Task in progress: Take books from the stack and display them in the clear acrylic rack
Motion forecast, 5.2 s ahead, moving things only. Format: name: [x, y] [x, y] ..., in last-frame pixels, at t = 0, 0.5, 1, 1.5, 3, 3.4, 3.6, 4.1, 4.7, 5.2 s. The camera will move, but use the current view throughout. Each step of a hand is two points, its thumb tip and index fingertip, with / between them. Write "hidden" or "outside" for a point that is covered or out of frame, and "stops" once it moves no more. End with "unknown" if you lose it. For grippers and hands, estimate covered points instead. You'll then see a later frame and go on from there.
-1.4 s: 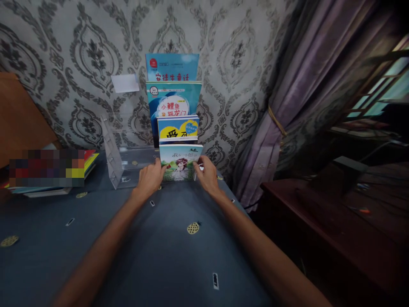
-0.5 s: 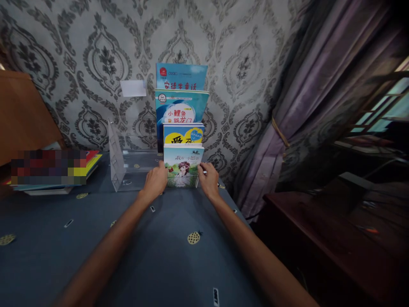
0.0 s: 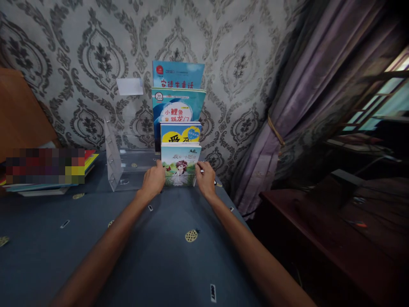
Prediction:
blue Earth-cover book with black back: [50, 159] [50, 159] [50, 159] [50, 159] [48, 168] [42, 174] [40, 189] [92, 252] [123, 242] [130, 237]
left hand: [163, 168]/[161, 167] [163, 168]/[161, 168] [162, 169]/[161, 167] [159, 171]/[161, 167] [69, 181]/[60, 167] [52, 189]/[57, 181] [57, 201]/[62, 194] [129, 247]/[125, 241] [112, 223]/[109, 217] [112, 229]/[127, 214]
right hand: [196, 165]/[192, 165] [196, 165]/[191, 166] [196, 166]/[192, 165] [197, 166]/[192, 165] [170, 198]/[166, 194] [169, 199]/[165, 198] [168, 200]/[164, 199] [167, 201]/[163, 201] [126, 257]/[122, 251] [115, 261]/[123, 228]

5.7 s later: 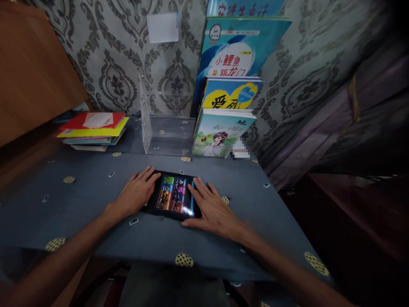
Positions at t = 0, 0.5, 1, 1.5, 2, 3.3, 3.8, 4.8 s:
blue Earth-cover book with black back: [171, 195] [173, 189] [171, 190] [168, 190] [167, 191] [168, 198] [167, 218] [167, 186]
left hand: [152, 184]/[160, 175] [154, 181]/[159, 173] [154, 181]/[159, 173] [153, 167]/[157, 161] [155, 167]/[156, 163] [158, 185]/[162, 182] [154, 262]/[172, 221] [159, 145]/[153, 139]
right hand: [182, 222]/[185, 184] [184, 193]/[183, 176] [195, 216]/[185, 202] [138, 221]/[127, 210] [177, 179]/[169, 172] [180, 178]/[173, 171] [186, 196]/[178, 185] [188, 189]/[192, 198]

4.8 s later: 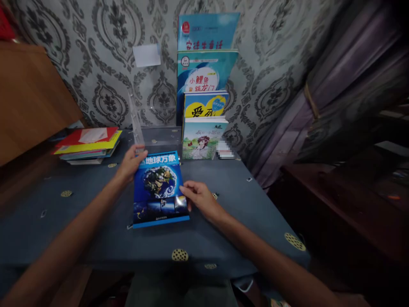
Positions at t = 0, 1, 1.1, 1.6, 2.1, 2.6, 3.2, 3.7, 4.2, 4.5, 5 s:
blue Earth-cover book with black back: [160, 188] [167, 199] [166, 200] [166, 200] [166, 200] [166, 198] [166, 197] [169, 192] [174, 185] [172, 185] [166, 189]
left hand: [150, 152]/[146, 148] [149, 175]/[155, 173] [149, 174]/[155, 173] [152, 173]/[155, 172] [154, 175]/[156, 176] [149, 172]/[155, 171] [150, 170]/[149, 166] [152, 166]/[155, 164] [162, 176]/[166, 174] [161, 175]/[165, 172] [154, 173]/[154, 169]
right hand: [177, 188]/[183, 197] [168, 184]/[163, 176] [172, 181]/[167, 173] [173, 180]/[168, 172] [174, 184]/[172, 174] [177, 205]/[174, 188] [177, 203]/[174, 187] [179, 188]/[175, 184] [187, 178]/[182, 180] [186, 180]/[182, 183] [189, 183]/[189, 182]

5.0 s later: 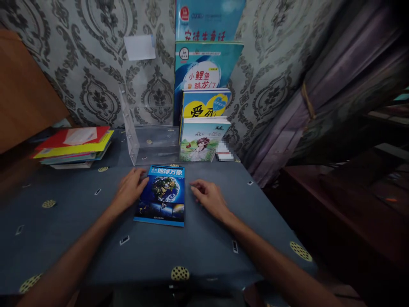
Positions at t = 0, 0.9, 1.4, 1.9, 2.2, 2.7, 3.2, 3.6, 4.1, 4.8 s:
blue Earth-cover book with black back: [163, 194] [163, 195] [163, 194] [160, 202] [159, 201] [159, 202] [159, 207] [161, 201] [171, 190] [188, 184]
left hand: [150, 178]/[149, 173] [153, 182]/[154, 171] [153, 183]/[156, 173] [175, 191]/[172, 186] [185, 197]/[182, 190] [183, 196]/[177, 188] [164, 180]/[156, 168] [163, 173]/[161, 172] [163, 163]/[162, 161] [175, 140]/[182, 145]
right hand: [188, 188]/[187, 186] [177, 176]/[169, 168] [182, 208]/[170, 208] [191, 176]/[184, 170] [194, 174]/[186, 168] [185, 185]/[181, 177] [176, 204]/[176, 184] [177, 193]/[191, 160] [192, 173]/[183, 175] [200, 165]/[198, 167]

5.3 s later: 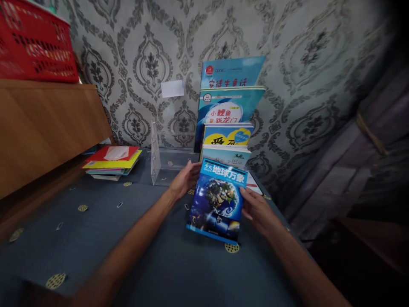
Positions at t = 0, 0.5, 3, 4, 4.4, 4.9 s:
blue Earth-cover book with black back: [217, 200] [224, 189] [229, 189] [248, 184] [242, 186] [240, 188]
left hand: [192, 159]/[205, 165] [206, 176]/[209, 173] [137, 168]/[138, 168] [208, 169]/[206, 166] [208, 170]/[204, 166] [209, 172]/[203, 167]

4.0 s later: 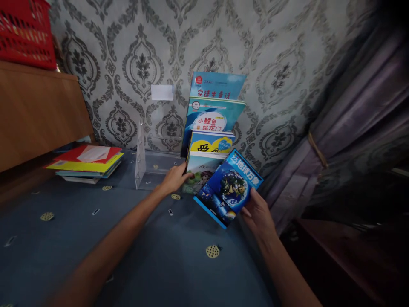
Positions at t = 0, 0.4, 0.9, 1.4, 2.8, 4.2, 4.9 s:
blue Earth-cover book with black back: [228, 188] [223, 190] [221, 193] hidden [213, 173] [205, 176] [207, 175]
left hand: [193, 173]/[191, 170] [193, 174]/[189, 170] [193, 176]/[188, 172] [189, 180]/[187, 175] [186, 178]/[183, 180] [189, 178]/[183, 169] [187, 179]/[186, 170]
right hand: [249, 187]/[243, 188] [244, 187]/[239, 189] [239, 189]/[236, 191] unknown

